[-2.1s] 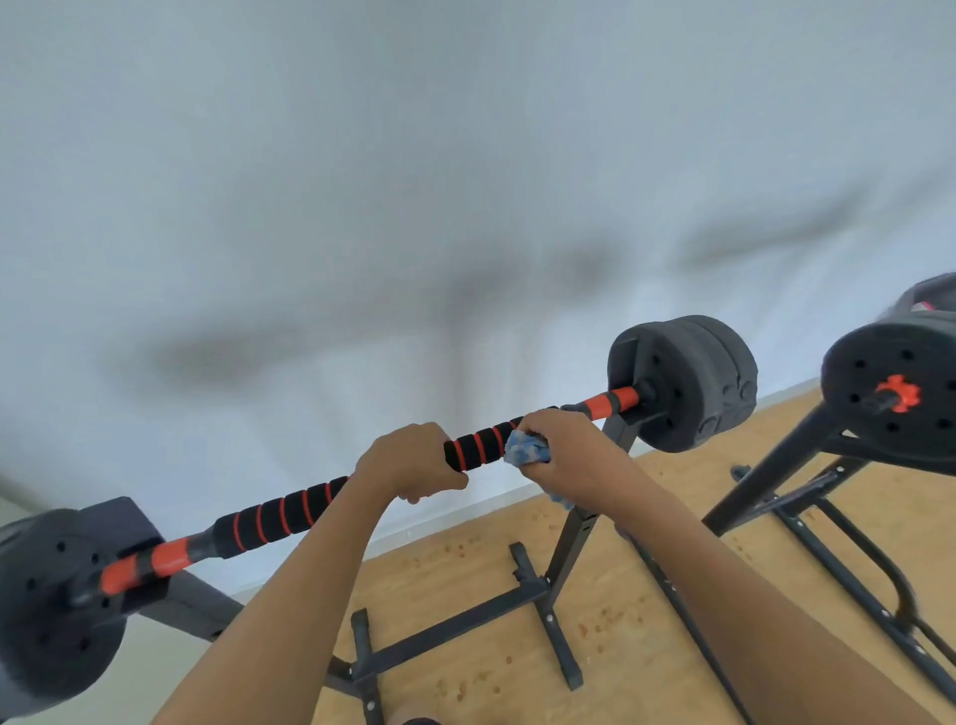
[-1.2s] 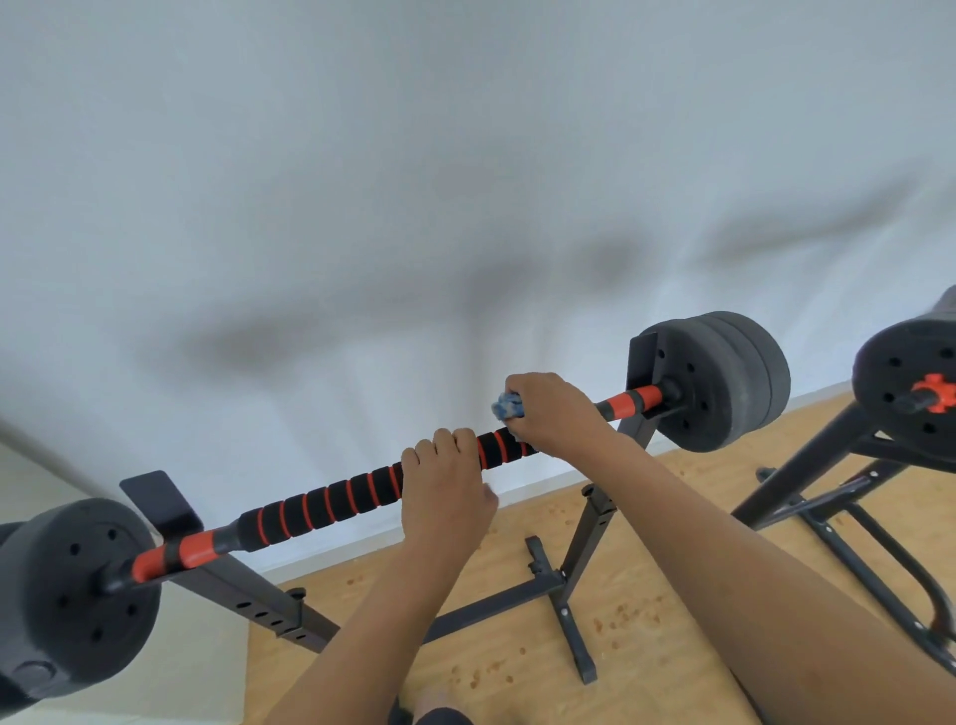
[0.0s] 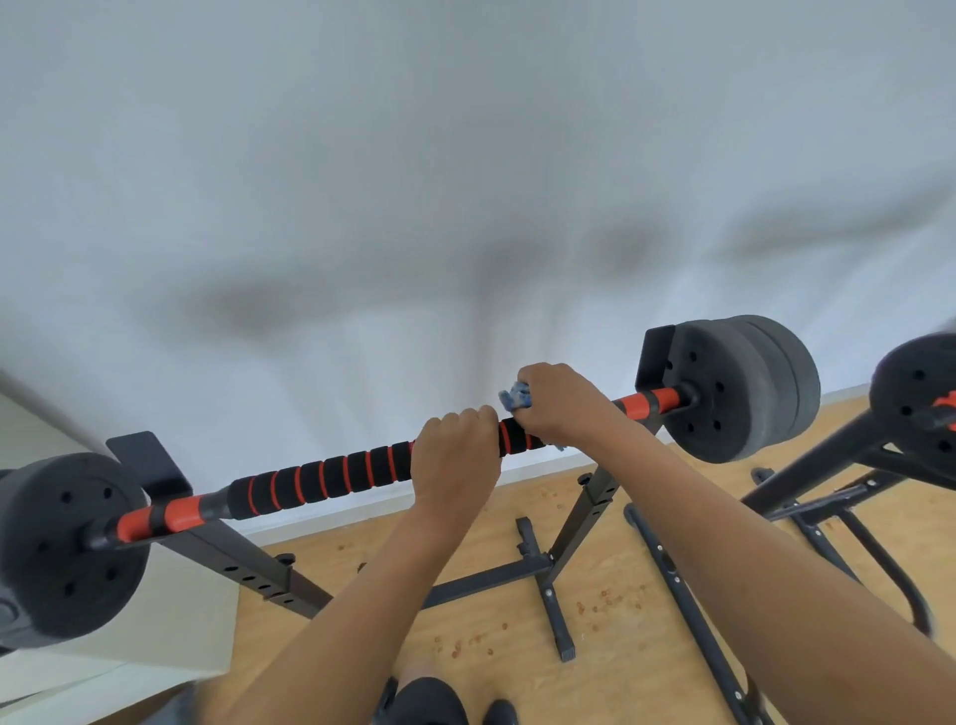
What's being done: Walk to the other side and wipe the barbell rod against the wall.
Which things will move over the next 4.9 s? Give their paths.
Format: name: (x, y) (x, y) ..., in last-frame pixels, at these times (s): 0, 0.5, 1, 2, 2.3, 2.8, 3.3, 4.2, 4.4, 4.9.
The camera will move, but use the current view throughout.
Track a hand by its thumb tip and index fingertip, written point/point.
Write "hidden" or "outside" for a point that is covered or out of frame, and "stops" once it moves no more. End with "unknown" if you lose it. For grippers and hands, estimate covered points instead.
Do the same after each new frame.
blue and white patterned cloth: (515, 398) (521, 398) (522, 401) (521, 401) (521, 397) (520, 401) (534, 353) (551, 401) (540, 390) (541, 400)
black and red barbell with grey plates: (423, 457) (427, 455) (430, 453) (427, 456) (431, 456) (429, 459) (431, 457) (429, 438) stops
left hand: (462, 449)/(471, 452) (491, 444)/(474, 448) (501, 463)/(478, 463) (512, 454)/(484, 423) (485, 435)/(481, 442) (490, 440)/(486, 447) (529, 452)/(507, 441) (525, 439)/(502, 438) (528, 422)/(506, 418) (539, 440)/(511, 439)
right hand: (509, 398)/(530, 404) (525, 406)/(538, 410) (510, 397)/(533, 410) (528, 406)/(536, 409) (528, 401)/(536, 406) (532, 408)/(536, 409) (542, 359)/(549, 356) (558, 407)/(555, 404) (532, 395)/(550, 392) (528, 410)/(545, 403)

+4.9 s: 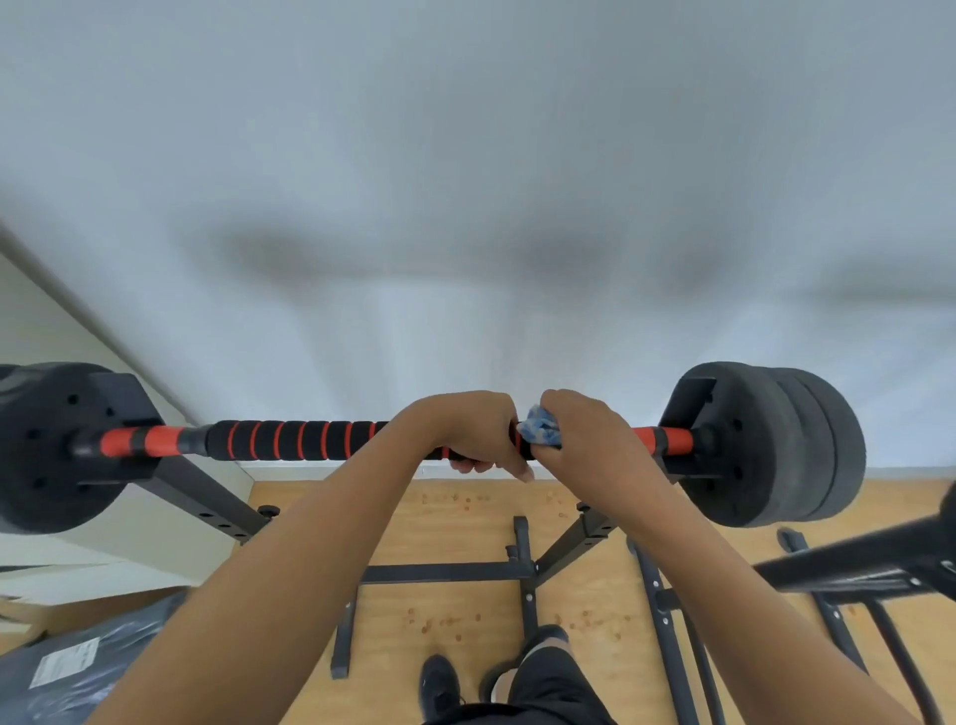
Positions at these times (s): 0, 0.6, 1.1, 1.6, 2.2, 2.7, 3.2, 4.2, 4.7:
blue and white patterned cloth: (539, 428) (536, 423) (527, 424) (525, 421) (523, 419) (523, 415) (525, 429) (564, 416) (566, 430)
left hand: (529, 468)/(499, 460) (531, 472)/(501, 461) (500, 459)/(484, 455) (490, 442)/(480, 443) (503, 440)/(486, 441) (495, 425)/(480, 439) (512, 433)/(486, 436) (502, 441)/(491, 438) (524, 458)/(513, 457)
right hand: (522, 434)/(543, 431) (524, 432)/(541, 421) (517, 431)/(540, 423) (511, 424)/(538, 421) (509, 422)/(535, 420) (507, 411)/(535, 419) (513, 424)/(537, 426) (553, 419)/(572, 427) (554, 432)/(575, 441)

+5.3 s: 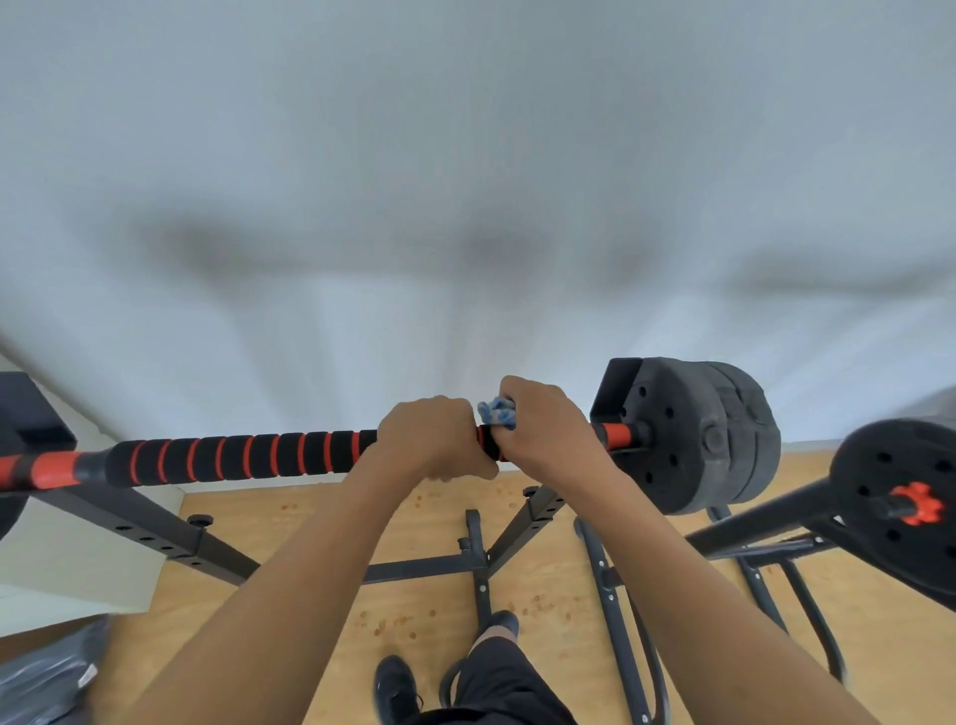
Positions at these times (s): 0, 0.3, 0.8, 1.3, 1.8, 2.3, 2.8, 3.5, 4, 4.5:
blue and white patterned cloth: (497, 413) (498, 407) (498, 401) (495, 407) (504, 414) (508, 415) (515, 374) (528, 426) stops
black and red barbell with grey plates: (353, 451) (354, 452) (351, 450) (350, 451) (347, 451) (345, 452) (339, 452) (350, 446) (348, 439) (347, 430)
left hand: (480, 461)/(460, 456) (483, 449)/(464, 432) (454, 429)/(456, 426) (455, 444)/(444, 447) (466, 439)/(452, 444) (473, 462)/(456, 453) (490, 453)/(467, 437) (494, 432)/(471, 432) (507, 438)/(488, 422) (510, 447)/(487, 435)
right hand: (487, 412)/(509, 419) (482, 402)/(505, 414) (485, 396)/(512, 414) (490, 406)/(507, 415) (493, 413)/(511, 422) (496, 418)/(514, 423) (505, 367)/(529, 383) (531, 425)/(535, 428) (531, 414)/(537, 418) (532, 421)/(522, 399)

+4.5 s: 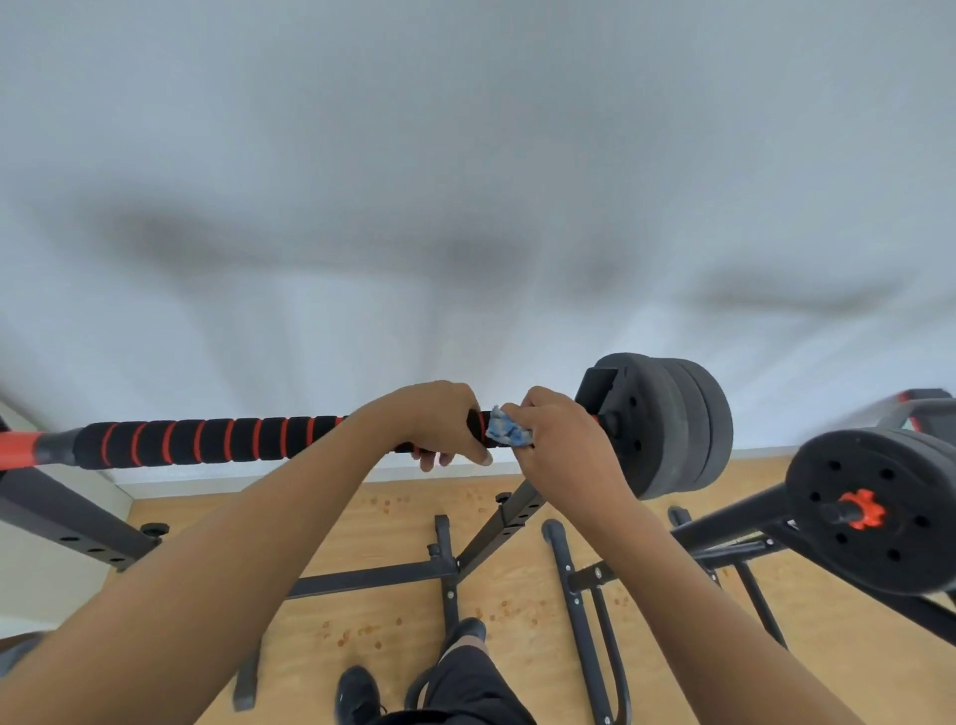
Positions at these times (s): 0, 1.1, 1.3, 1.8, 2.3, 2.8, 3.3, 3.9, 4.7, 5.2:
blue and white patterned cloth: (506, 429) (500, 434) (499, 426) (499, 423) (495, 434) (495, 432) (569, 452) (514, 419) (562, 433) (569, 433)
black and red barbell with grey plates: (323, 435) (331, 438) (329, 436) (329, 436) (330, 437) (329, 437) (322, 437) (324, 450) (343, 457) (351, 460)
left hand: (489, 454)/(466, 441) (477, 463)/(461, 456) (471, 440)/(450, 428) (481, 454)/(456, 445) (484, 467)/(458, 454) (483, 451)/(456, 448) (481, 455)/(464, 441) (468, 442)/(456, 441) (456, 468)/(450, 457) (474, 474)/(477, 437)
right hand: (512, 428)/(502, 406) (504, 439)/(499, 410) (500, 428)/(496, 404) (501, 421)/(498, 405) (503, 440)/(498, 406) (504, 434)/(501, 408) (554, 451)/(565, 455) (530, 423)/(508, 404) (566, 460)/(567, 430) (574, 449)/(573, 432)

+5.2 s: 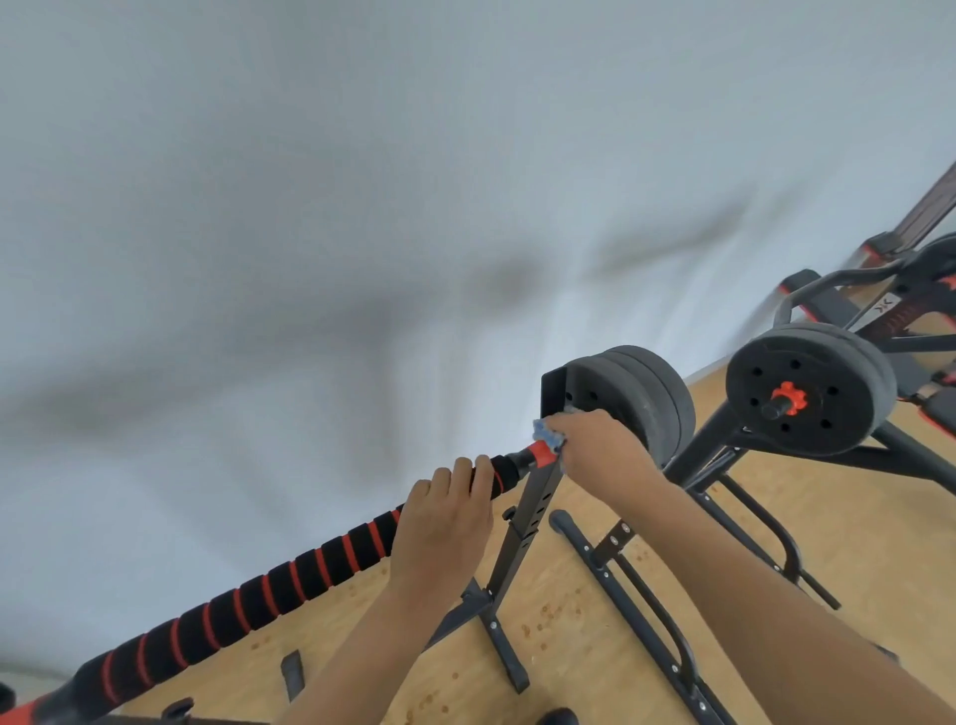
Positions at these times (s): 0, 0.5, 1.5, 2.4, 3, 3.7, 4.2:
blue and white patterned cloth: (548, 435) (534, 432) (521, 435) (504, 429) (540, 411) (465, 446) (358, 471)
black and red barbell with grey plates: (366, 546) (347, 533) (347, 533) (334, 538) (337, 540) (306, 557) (280, 569)
left hand: (483, 507)/(472, 473) (510, 484)/(466, 477) (493, 473)/(473, 454) (489, 495)/(475, 491) (293, 595)/(247, 596) (167, 647)/(125, 659) (123, 654)/(120, 617)
right hand: (558, 447)/(551, 432) (541, 445)/(530, 428) (535, 437)/(515, 415) (507, 460)/(491, 451) (554, 406)/(538, 391) (479, 445)/(474, 460) (377, 477)/(357, 457)

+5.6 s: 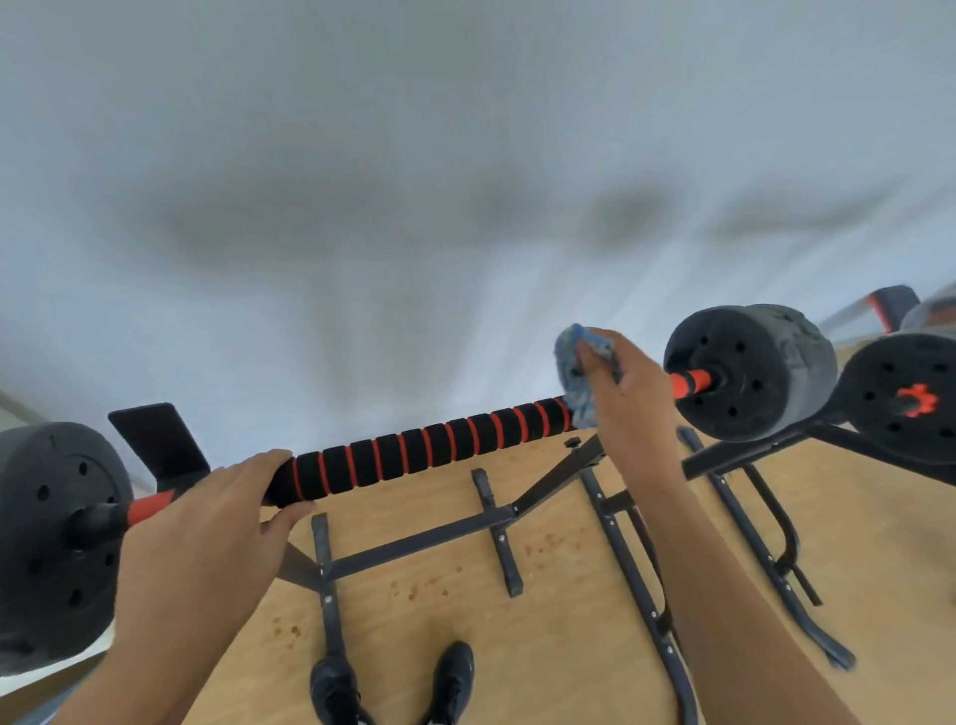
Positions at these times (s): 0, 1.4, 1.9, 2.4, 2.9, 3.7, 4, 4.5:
blue and white patterned cloth: (581, 368) (612, 360) (653, 381) (604, 525) (610, 381) (644, 351) (536, 385) (522, 370)
black and red barbell with grey plates: (445, 442) (473, 426) (476, 429) (486, 428) (464, 433) (474, 438) (472, 436) (464, 438)
left hand: (311, 509)/(278, 462) (301, 498)/(325, 449) (310, 489)/(333, 450) (349, 485)/(340, 471) (337, 491)/(324, 448) (311, 482)/(325, 450) (309, 484)/(313, 444) (318, 497)/(312, 455)
right hand: (586, 341)/(572, 344) (608, 362)/(605, 362) (670, 361)/(667, 348) (612, 498)/(606, 489) (611, 381)/(615, 374) (680, 318)/(674, 310) (546, 392)/(540, 377) (563, 320)/(553, 315)

